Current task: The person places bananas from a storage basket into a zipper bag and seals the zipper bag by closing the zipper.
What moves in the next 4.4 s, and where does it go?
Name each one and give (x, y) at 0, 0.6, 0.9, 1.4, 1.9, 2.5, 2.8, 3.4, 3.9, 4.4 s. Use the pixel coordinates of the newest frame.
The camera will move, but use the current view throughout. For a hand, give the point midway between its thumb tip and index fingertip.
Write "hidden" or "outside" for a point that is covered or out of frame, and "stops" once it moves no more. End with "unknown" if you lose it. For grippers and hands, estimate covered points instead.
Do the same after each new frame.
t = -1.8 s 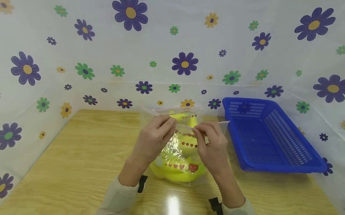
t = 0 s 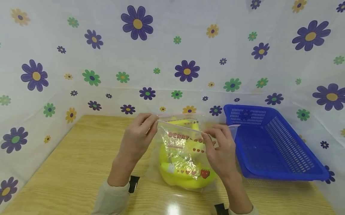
clear zipper bag of bananas: (186, 156) (184, 154) (184, 154) (180, 154) (176, 153) (165, 154) (150, 148) (123, 139) (118, 133) (123, 138)
left hand: (152, 120) (148, 116) (147, 116) (146, 131) (144, 143) (139, 153) (121, 148) (100, 140) (96, 133) (100, 132)
right hand: (196, 132) (214, 128) (212, 128) (205, 132) (195, 151) (183, 170) (167, 160) (136, 145) (131, 146) (131, 144)

